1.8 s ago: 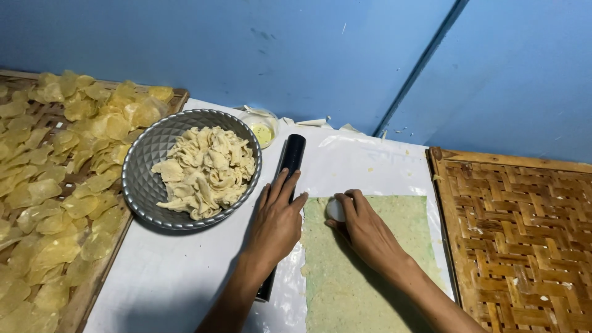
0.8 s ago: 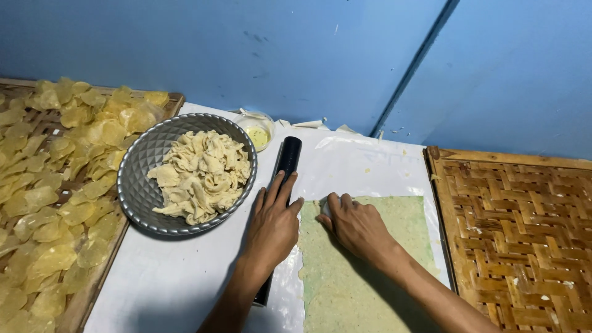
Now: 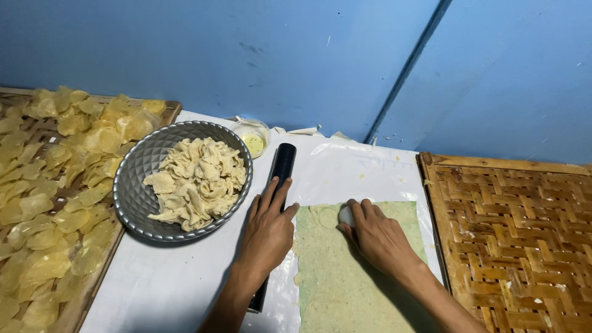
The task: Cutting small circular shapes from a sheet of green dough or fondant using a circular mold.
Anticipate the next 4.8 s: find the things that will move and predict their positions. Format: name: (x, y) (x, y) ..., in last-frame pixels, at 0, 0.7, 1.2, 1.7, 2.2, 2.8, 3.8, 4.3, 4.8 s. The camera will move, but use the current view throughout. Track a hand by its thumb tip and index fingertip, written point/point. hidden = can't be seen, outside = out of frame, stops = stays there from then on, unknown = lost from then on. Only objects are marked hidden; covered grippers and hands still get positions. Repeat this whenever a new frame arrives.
small translucent white circular mold: (347, 216) (344, 212) (345, 213) (366, 213) (363, 212) (367, 208) (383, 207) (387, 207) (409, 211)
right hand: (339, 225)/(352, 212) (337, 219)/(349, 213) (339, 218)/(348, 211) (360, 221)/(371, 207) (359, 215)/(369, 212) (363, 212)/(373, 214) (375, 214)/(387, 208) (381, 211)/(389, 212) (404, 219)/(414, 215)

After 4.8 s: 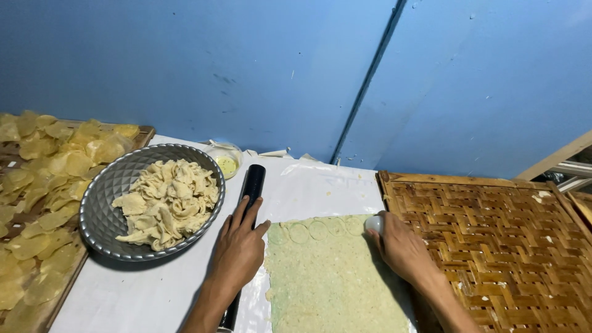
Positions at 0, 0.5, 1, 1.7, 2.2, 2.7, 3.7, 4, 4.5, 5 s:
small translucent white circular mold: (374, 225) (369, 223) (381, 213) (277, 251) (273, 253) (303, 256) (299, 252) (306, 249) (322, 249) (320, 246)
left hand: (253, 242)/(270, 226) (255, 239)/(270, 223) (256, 239)/(270, 224) (265, 243)/(270, 229) (277, 259)/(271, 229) (256, 244)/(272, 228) stops
right hand: (369, 232)/(378, 229) (362, 229)/(376, 226) (376, 214)/(385, 213) (268, 262)/(286, 249) (266, 264)/(280, 249) (298, 266)/(307, 247) (290, 260)/(303, 248) (302, 253)/(309, 247) (315, 258)/(324, 244) (310, 254)/(323, 243)

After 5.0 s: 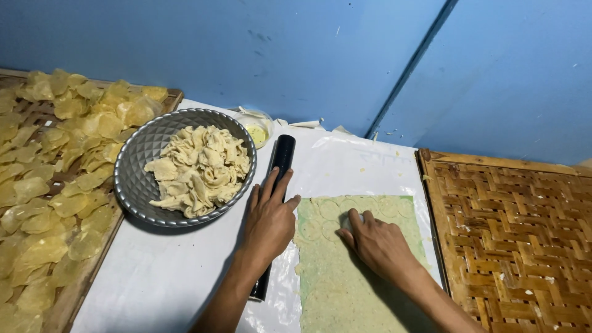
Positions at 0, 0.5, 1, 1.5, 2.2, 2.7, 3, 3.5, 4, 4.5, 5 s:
small translucent white circular mold: (349, 223) (348, 223) (376, 225) (368, 224) (398, 218) (390, 221) (390, 220) (390, 220) (375, 223) (369, 221) (419, 228)
right hand: (339, 231)/(352, 220) (338, 230)/(352, 220) (369, 231)/(378, 217) (358, 229)/(368, 222) (395, 224)/(402, 210) (381, 224)/(396, 222) (380, 225)/(395, 222) (382, 222)/(394, 220) (369, 229)/(379, 217) (362, 226)/(374, 223) (416, 237)/(420, 220)

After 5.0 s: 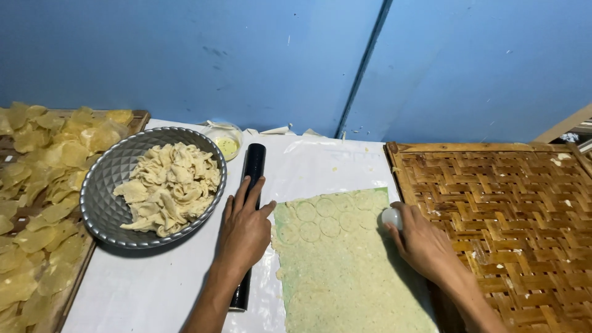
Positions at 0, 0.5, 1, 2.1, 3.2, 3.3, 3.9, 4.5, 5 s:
small translucent white circular mold: (391, 218) (382, 216) (387, 210) (286, 251) (309, 250) (308, 249) (310, 251) (332, 247) (331, 247)
right hand: (389, 228)/(392, 211) (376, 223)/(386, 219) (382, 217)/(393, 212) (279, 261)/(294, 244) (300, 259)/(314, 246) (299, 252)/(315, 246) (298, 255)/(309, 245) (323, 256)/(338, 244) (323, 257)/(335, 243)

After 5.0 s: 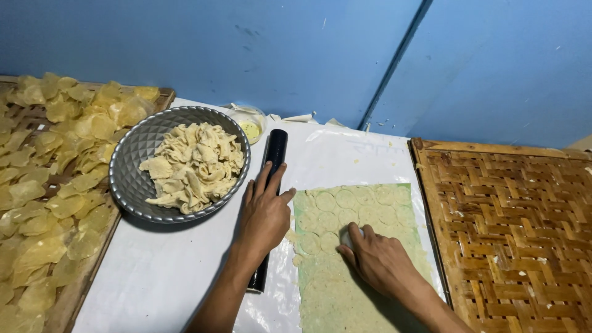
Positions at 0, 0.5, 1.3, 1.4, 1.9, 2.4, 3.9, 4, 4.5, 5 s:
small translucent white circular mold: (348, 238) (349, 236) (369, 232) (366, 234) (369, 234) (368, 235) (388, 230) (387, 231) (394, 229) (411, 233)
right hand: (339, 247)/(351, 234) (340, 243)/(349, 235) (358, 232)/(372, 231) (358, 242)/(369, 230) (361, 240)/(371, 231) (359, 243)/(372, 234) (380, 233)/(392, 228) (379, 235)/(391, 230) (394, 233)/(400, 232) (404, 240)/(419, 233)

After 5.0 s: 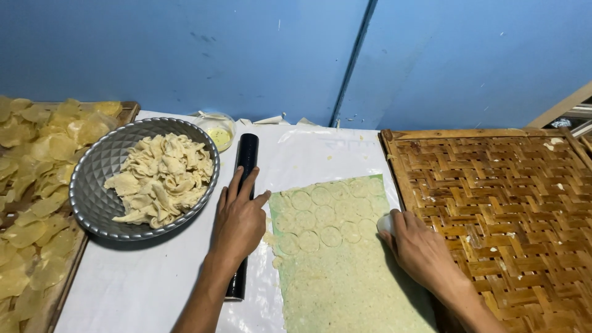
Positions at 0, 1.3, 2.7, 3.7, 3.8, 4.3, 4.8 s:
small translucent white circular mold: (386, 225) (318, 266) (316, 252) (311, 263) (310, 264) (343, 258) (337, 254)
right hand: (380, 232)/(394, 224) (307, 276)/(318, 256) (312, 256)/(318, 241) (302, 274)/(314, 257) (301, 275)/(312, 258) (338, 265)/(345, 244) (323, 261)/(345, 253)

